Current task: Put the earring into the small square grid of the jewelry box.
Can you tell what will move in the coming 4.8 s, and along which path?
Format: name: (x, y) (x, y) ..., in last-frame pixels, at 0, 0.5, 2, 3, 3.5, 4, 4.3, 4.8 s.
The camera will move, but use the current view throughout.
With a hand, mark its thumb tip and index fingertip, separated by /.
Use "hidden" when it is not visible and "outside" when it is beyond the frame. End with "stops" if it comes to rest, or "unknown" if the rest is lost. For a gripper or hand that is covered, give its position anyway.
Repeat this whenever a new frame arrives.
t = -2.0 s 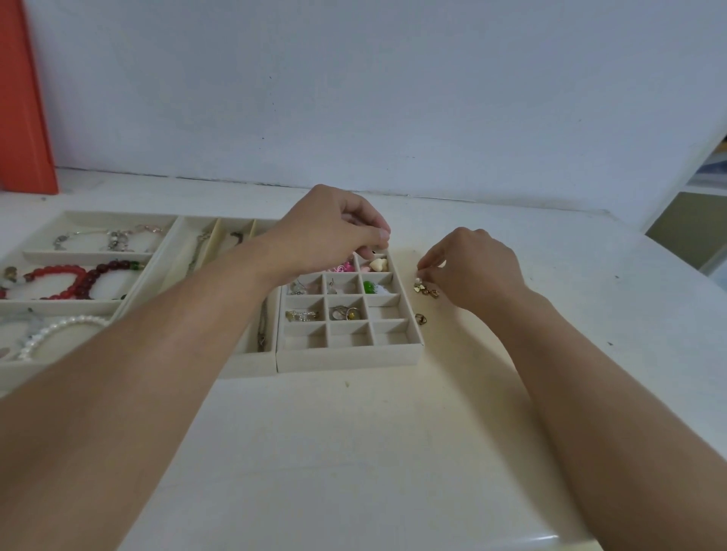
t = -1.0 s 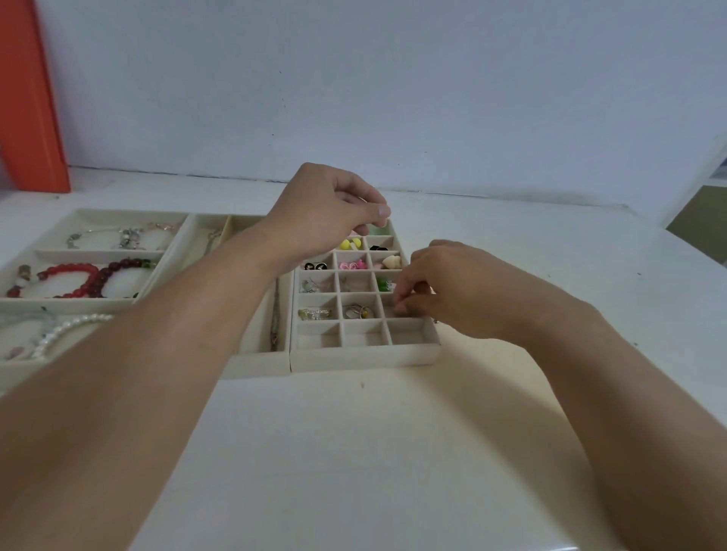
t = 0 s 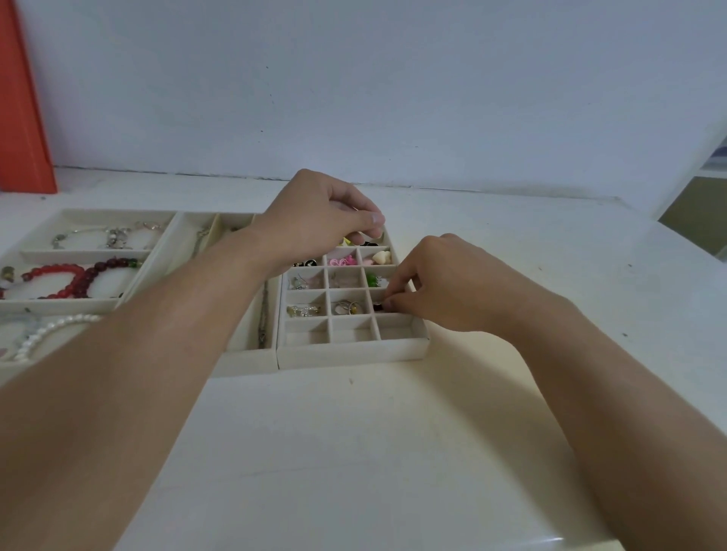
dark red earring: (382, 225) (387, 236) (389, 308) stops
gold hoop earring with black stone: (426, 313) (426, 313) hidden (425, 318) (426, 251) (418, 239) (417, 238) (420, 248)
left hand: (376, 221)/(378, 222) (385, 233)/(382, 235) (371, 225)/(379, 215) (384, 242)/(390, 229) (412, 246)/(413, 242) (413, 237)/(418, 244) (412, 234)/(417, 243) (422, 237)/(432, 240)
right hand: (384, 296)/(381, 300) (397, 246)/(402, 255) (390, 298)/(387, 305) (425, 317)/(419, 307) (428, 255)/(440, 256) (426, 242)/(429, 237) (423, 244)/(424, 238) (425, 243)/(441, 234)

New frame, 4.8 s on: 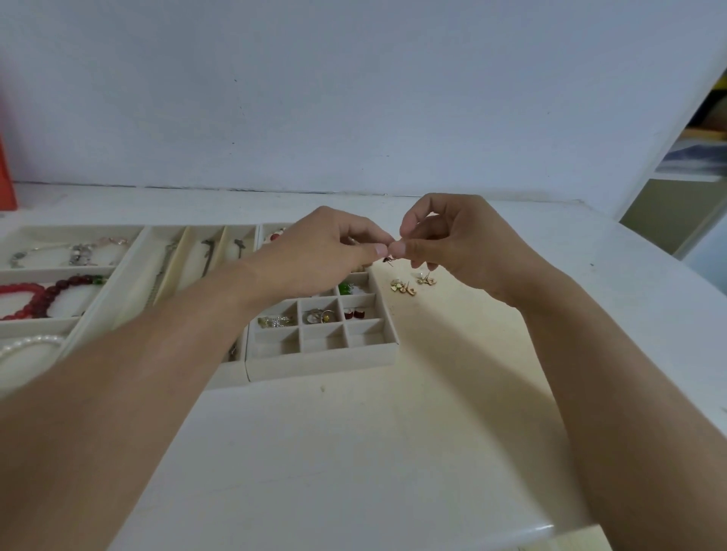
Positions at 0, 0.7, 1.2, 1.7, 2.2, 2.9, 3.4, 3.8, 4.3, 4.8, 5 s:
gold hoop earring with black stone: (389, 255) (370, 224) (364, 226) (362, 227) (364, 227) (363, 228) (374, 240) hidden hidden hidden hidden
gold hoop earring with black stone: (395, 286) (395, 286) (395, 286) (395, 286) (395, 286) (402, 290) (387, 239) (375, 230) (372, 239) (375, 234) (354, 244)
left hand: (389, 245)/(399, 247) (369, 228)/(366, 231) (357, 228)/(358, 226) (368, 231)/(359, 231) (366, 229)/(358, 229) (364, 231)/(358, 230) (369, 243)/(377, 239) (381, 241)/(379, 243) (371, 242)/(373, 246) (368, 245)/(372, 246) (354, 259)/(358, 255)
right hand: (392, 250)/(407, 241) (423, 262)/(419, 260) (419, 293)/(418, 292) (401, 277)/(397, 280) (428, 285)/(420, 284) (430, 277)/(400, 289) (396, 234)/(394, 240) (383, 236)/(377, 239) (377, 233)/(372, 235) (381, 237)/(369, 237) (361, 250)/(353, 257)

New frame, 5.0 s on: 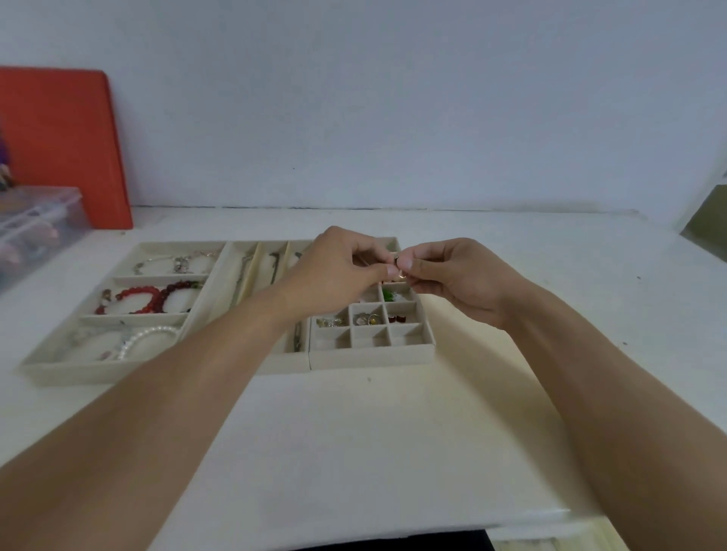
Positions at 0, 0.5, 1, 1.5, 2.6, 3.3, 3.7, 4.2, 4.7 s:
gold hoop earring with black stone: (396, 259) (329, 337) (325, 343) stops
left hand: (397, 270)/(400, 268) (309, 238)/(312, 237) (312, 244)/(315, 244) (326, 263)/(330, 256) (338, 272)/(338, 263) (345, 280)/(343, 271) (350, 280)/(345, 282) (345, 284)/(343, 283) (339, 276)/(339, 269)
right hand: (403, 263)/(396, 269) (336, 328)/(327, 333) (328, 335)/(314, 342) (344, 325)/(343, 331) (343, 272)/(340, 272) (346, 263)/(346, 260) (346, 282)/(343, 264) (353, 274)/(350, 270) (342, 283)/(348, 275)

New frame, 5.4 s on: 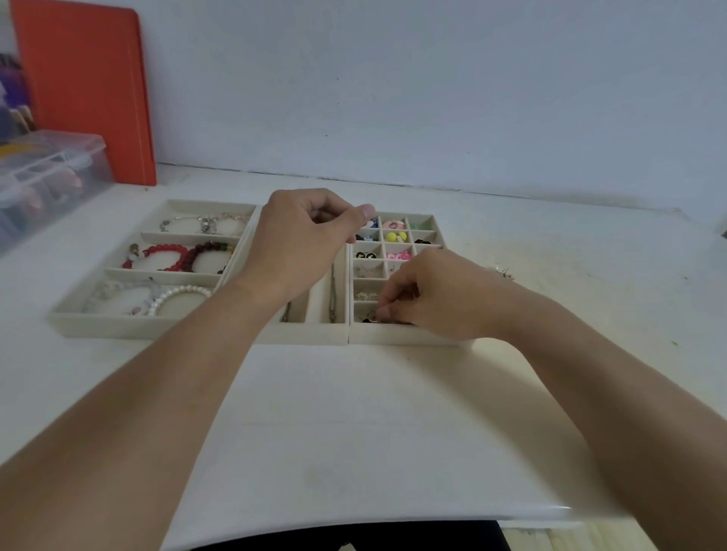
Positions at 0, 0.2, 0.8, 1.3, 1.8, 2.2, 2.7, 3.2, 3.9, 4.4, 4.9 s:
gold pearl earring: hidden hidden hidden (497, 272) (497, 272) (491, 266) (477, 224) (480, 224) (483, 220) (485, 223) (472, 228)
left hand: (369, 203)/(361, 226) (367, 202)/(360, 225) (364, 209)/(358, 227) (435, 240)/(438, 232) (479, 244)/(481, 243) (472, 243)/(472, 239) (487, 238)/(484, 234) (468, 235)/(474, 232) (468, 221)/(464, 227) (469, 224)/(469, 231) (465, 235)/(470, 227)
right hand: (377, 309)/(380, 315) (375, 308)/(377, 314) (376, 283)/(391, 281) (509, 252)/(509, 254) (499, 272)/(497, 264) (493, 262)/(492, 264) (485, 224)/(476, 230) (487, 227)/(480, 228) (482, 228)/(481, 210) (479, 235)/(482, 229) (476, 228)/(475, 230)

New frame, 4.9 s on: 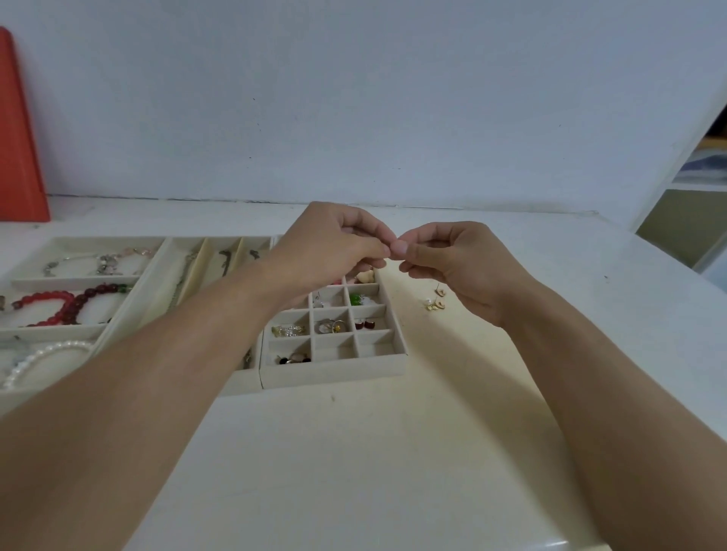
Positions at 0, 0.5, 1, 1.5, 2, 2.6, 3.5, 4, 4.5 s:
gold pearl earring: (394, 248) (395, 243) (371, 278) (336, 352) (332, 354) stops
gold pearl earring: (429, 304) (429, 304) (429, 304) (429, 304) (429, 304) (429, 304) (429, 304) (420, 303) (405, 278)
left hand: (386, 255)/(390, 247) (389, 243)/(388, 247) (347, 215)/(348, 217) (347, 213)/(349, 213) (349, 221)/(353, 221) (354, 239)/(357, 239) (372, 263)/(376, 261) (376, 267)/(378, 265) (381, 269)/(384, 267)
right hand: (397, 248)/(397, 250) (404, 241)/(394, 244) (369, 278)/(374, 282) (333, 345)/(327, 349) (329, 345)/(319, 352) (407, 252)/(404, 256) (428, 280)/(428, 286) (420, 294)/(423, 300) (406, 265)/(409, 274)

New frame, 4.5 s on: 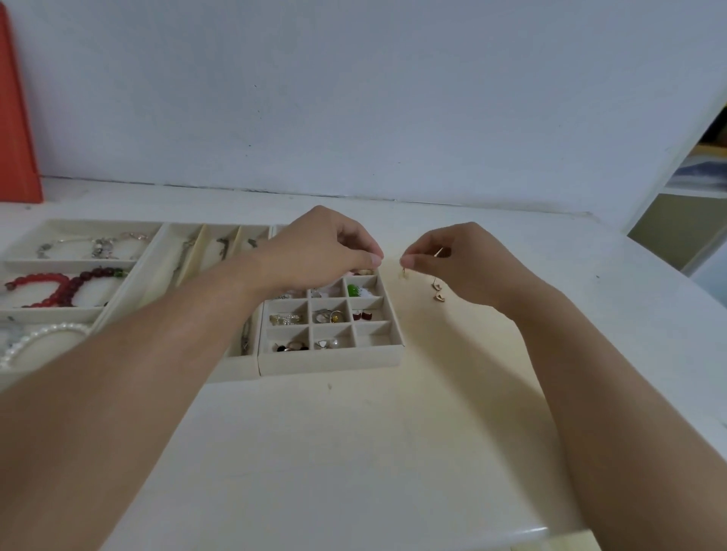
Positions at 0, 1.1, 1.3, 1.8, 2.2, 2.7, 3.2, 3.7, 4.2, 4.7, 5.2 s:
gold pearl earring: (403, 270) (392, 244) (391, 242) (387, 251) (379, 251) (386, 245) (343, 307) (329, 345) (327, 340) (330, 343) (333, 342)
left hand: (380, 260)/(383, 259) (385, 255)/(388, 248) (384, 246)/(389, 245) (378, 256)/(377, 254) (373, 259)/(374, 254) (378, 249)/(379, 247) (351, 208)/(351, 209) (352, 204)/(354, 206) (352, 207)/(354, 208) (353, 213)/(357, 214) (354, 215)/(357, 218)
right hand: (404, 257)/(407, 266) (397, 253)/(398, 245) (394, 252)/(400, 244) (391, 258)/(391, 248) (378, 255)/(388, 253) (382, 254)/(394, 249) (346, 309)/(351, 307) (335, 336)/(324, 346) (332, 331)/(337, 342) (334, 334)/(333, 346) (331, 318)/(337, 320)

